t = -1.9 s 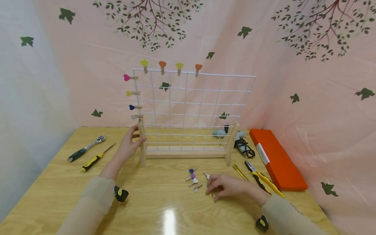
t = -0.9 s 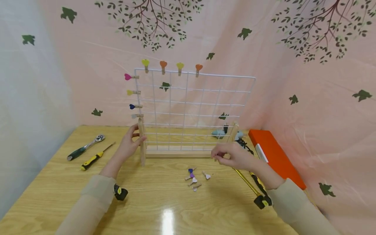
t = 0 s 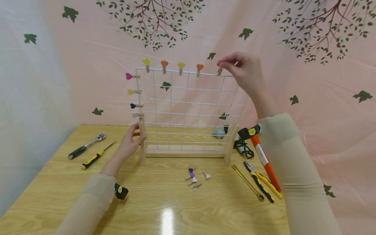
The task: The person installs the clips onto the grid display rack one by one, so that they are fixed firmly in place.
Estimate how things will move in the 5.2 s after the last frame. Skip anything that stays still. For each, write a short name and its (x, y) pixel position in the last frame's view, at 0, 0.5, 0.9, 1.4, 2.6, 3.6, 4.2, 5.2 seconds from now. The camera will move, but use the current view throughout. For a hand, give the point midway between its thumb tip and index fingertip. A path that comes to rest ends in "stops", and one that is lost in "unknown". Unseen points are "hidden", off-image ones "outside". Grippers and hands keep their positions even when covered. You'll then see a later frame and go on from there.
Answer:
white heart clip: (207, 175) (207, 175) (207, 175) (207, 175) (205, 175) (240, 81) (235, 72) (235, 73)
right hand: (220, 63) (215, 67) (223, 72) (206, 142) (206, 175) (243, 73) (236, 63) (224, 87)

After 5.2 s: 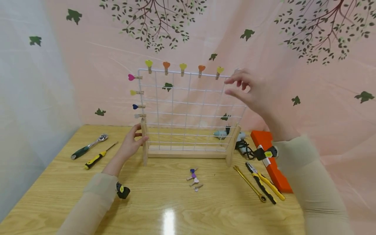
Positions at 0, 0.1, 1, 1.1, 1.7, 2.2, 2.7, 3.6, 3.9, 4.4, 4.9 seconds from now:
dark blue heart clip: (193, 170) (193, 170) (193, 170) (193, 170) (194, 168) (202, 154) (226, 119) (252, 70) (250, 74) stops
right hand: (225, 88) (216, 106) (192, 169) (191, 170) (193, 169) (200, 157) (227, 122) (256, 63) (252, 69) (252, 69) (213, 127)

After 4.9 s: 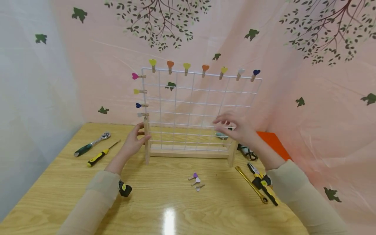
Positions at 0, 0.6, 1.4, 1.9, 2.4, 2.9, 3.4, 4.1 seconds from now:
purple heart clip: (194, 176) (194, 176) (194, 175) (205, 151) (242, 109) (264, 91) stops
right hand: (215, 127) (194, 172) (195, 173) (204, 150) (245, 109) (269, 89) (264, 88) (222, 133)

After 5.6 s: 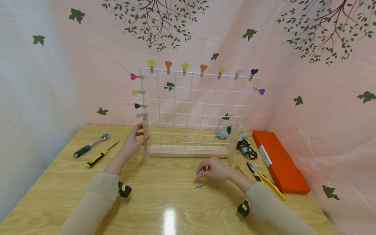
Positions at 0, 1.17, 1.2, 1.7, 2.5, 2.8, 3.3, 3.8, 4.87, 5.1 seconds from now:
white heart clip: (196, 178) (255, 105) (255, 105) (252, 103) stops
white heart clip: (199, 188) (199, 188) (199, 188) (199, 188) (199, 188) (199, 188) (199, 188) (197, 187) (237, 132) (244, 125)
right hand: (198, 174) (260, 106) (260, 106) (256, 103) (238, 123) (213, 151) (197, 184) (196, 188) (239, 133) (250, 124)

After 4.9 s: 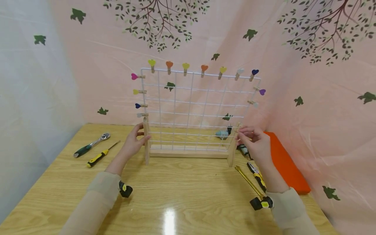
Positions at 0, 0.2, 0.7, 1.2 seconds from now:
white heart clip: (237, 133) (245, 125) (253, 117) (247, 115)
right hand: (239, 133) (250, 124) (257, 117) (251, 115)

